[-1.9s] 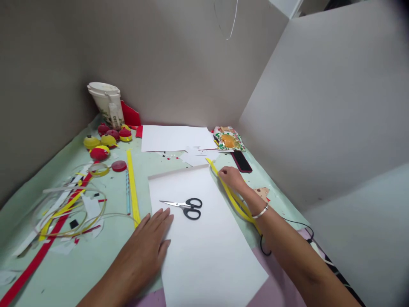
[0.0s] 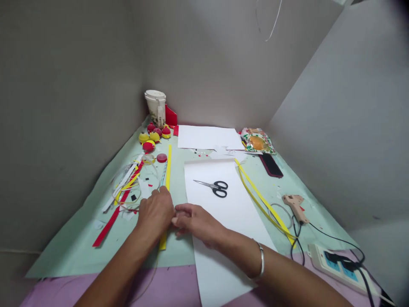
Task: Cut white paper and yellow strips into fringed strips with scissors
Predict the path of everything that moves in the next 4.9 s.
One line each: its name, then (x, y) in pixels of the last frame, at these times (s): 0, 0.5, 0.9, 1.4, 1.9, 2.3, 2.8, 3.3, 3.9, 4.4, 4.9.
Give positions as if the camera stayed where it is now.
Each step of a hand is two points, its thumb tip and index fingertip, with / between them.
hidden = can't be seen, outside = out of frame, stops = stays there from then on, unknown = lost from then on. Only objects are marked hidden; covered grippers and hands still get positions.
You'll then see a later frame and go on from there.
wide yellow paper strip: (166, 194) (171, 200) (167, 201) (166, 201) (163, 203) (164, 204) (173, 204) (206, 217) (214, 217) (208, 210) (207, 214)
large white paper sheet: (221, 220) (221, 220) (221, 220) (221, 220) (221, 220) (221, 220) (221, 220) (221, 220) (225, 208) (221, 199) (219, 198)
black-handled scissors: (213, 187) (213, 187) (213, 187) (213, 187) (213, 187) (213, 187) (213, 187) (213, 187) (207, 182) (203, 180) (202, 180)
left hand: (167, 203)/(164, 197) (169, 199)/(166, 203) (168, 198)/(165, 202) (161, 197)/(164, 196) (166, 197)/(166, 193) (168, 197)/(167, 192) (173, 200)/(173, 194) (186, 213)/(196, 199) (207, 223)/(203, 207) (200, 217)/(199, 206) (198, 216)/(191, 199)
right hand: (172, 222)/(170, 212) (173, 215)/(171, 214) (172, 210)/(168, 210) (172, 207)/(166, 208) (173, 206)/(167, 207) (167, 210)/(165, 213) (166, 204)/(172, 209) (209, 228)/(210, 226) (214, 209)/(210, 192) (213, 218)/(204, 206) (211, 218)/(200, 213)

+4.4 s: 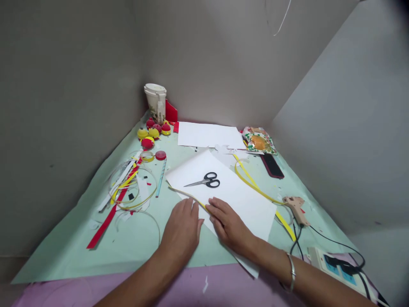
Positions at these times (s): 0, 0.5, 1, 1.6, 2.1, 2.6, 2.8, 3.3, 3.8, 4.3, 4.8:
wide yellow paper strip: (210, 212) (211, 218) (206, 223) (204, 222) (202, 220) stops
large white paper sheet: (222, 200) (219, 199) (218, 207) (222, 212) stops
left hand: (200, 218)/(199, 207) (198, 216)/(191, 199) (187, 211)/(184, 196) (184, 203)/(180, 190) (175, 195)/(179, 182) (173, 194)/(177, 182) (173, 192)/(176, 181) (179, 191)/(177, 181) (182, 193)/(177, 181) (184, 195)/(176, 181) (182, 196)/(177, 181)
right hand: (214, 219)/(205, 207) (212, 220)/(201, 214) (198, 216)/(188, 205) (194, 208)/(184, 200) (191, 206)/(180, 197) (189, 207)/(180, 197) (188, 209)/(180, 198) (189, 209)/(180, 199) (189, 213)/(183, 205) (191, 212)/(185, 209) (191, 214)/(187, 211)

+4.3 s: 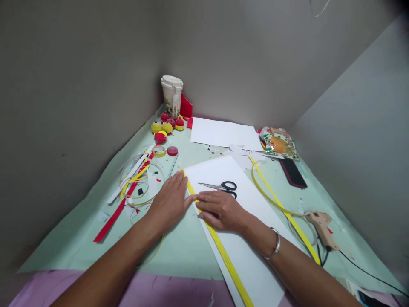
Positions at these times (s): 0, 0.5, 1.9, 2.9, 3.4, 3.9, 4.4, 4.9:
right hand: (201, 215)/(195, 211) (201, 217)/(196, 214) (199, 222)/(196, 216) (200, 223)/(196, 216) (200, 223)/(195, 216) (201, 222)/(197, 218) (205, 224)/(199, 217) (204, 223)/(199, 217)

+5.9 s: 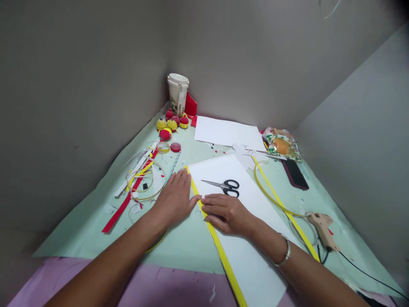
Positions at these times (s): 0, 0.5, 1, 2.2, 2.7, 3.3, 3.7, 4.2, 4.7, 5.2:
black-handled scissors: (224, 186) (224, 186) (224, 186) (224, 186) (224, 186) (224, 186) (224, 175) (227, 168) stops
light blue pencil: (175, 165) (175, 165) (175, 165) (175, 165) (172, 169) (218, 143) (230, 163) (214, 162) (211, 165) (210, 166)
thin curled yellow strip: hidden hidden hidden (141, 188) (141, 188) (213, 119) (212, 149) stops
right hand: (207, 219)/(201, 214) (207, 219)/(201, 214) (208, 220)/(201, 215) (208, 219)/(202, 214) (178, 163)/(176, 166) (213, 155)/(209, 156) (228, 171)/(226, 178) (198, 161)/(200, 165) (198, 165)/(195, 167) (198, 166)/(194, 168)

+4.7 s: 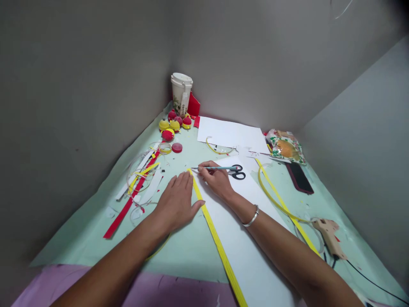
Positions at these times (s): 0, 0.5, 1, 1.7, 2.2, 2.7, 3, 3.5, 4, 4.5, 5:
light blue pencil: (215, 168) (214, 169) (214, 170) (215, 173) (216, 176) (220, 180) (221, 183) (224, 188) (228, 195) (232, 200) (241, 231)
right hand: (202, 168)/(199, 169) (202, 169)/(198, 170) (201, 170)/(198, 171) (204, 173)/(200, 176) (205, 177)/(202, 179) (207, 180)/(203, 183) (208, 184)/(205, 186) (210, 188)/(206, 191) (214, 195)/(209, 198) (217, 201)/(214, 205) (226, 221)/(216, 215)

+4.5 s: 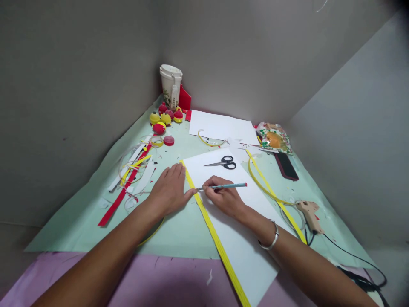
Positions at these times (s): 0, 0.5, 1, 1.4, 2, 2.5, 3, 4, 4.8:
wide yellow paper strip: (205, 216) (205, 216) (202, 214) (196, 205) stops
large white paper sheet: (229, 210) (229, 210) (228, 204) (224, 197) stops
light blue pencil: (222, 187) (229, 212) (220, 220) (213, 210) (213, 214) (219, 224) (223, 233) (218, 184) (214, 185)
left hand: (194, 189)/(185, 168) (194, 189)/(185, 168) (192, 184)/(183, 164) (189, 177)/(181, 158) (189, 178)/(188, 180) (193, 188)/(191, 180) (194, 191)/(191, 180) (195, 194)/(191, 179) (195, 194)/(191, 180)
right hand: (208, 189)/(205, 192) (216, 206)/(207, 200) (207, 216)/(201, 209) (201, 206)/(195, 201) (200, 208)/(195, 206) (207, 215)/(199, 217) (208, 224)/(202, 226) (203, 179)/(197, 178) (199, 179)/(194, 181)

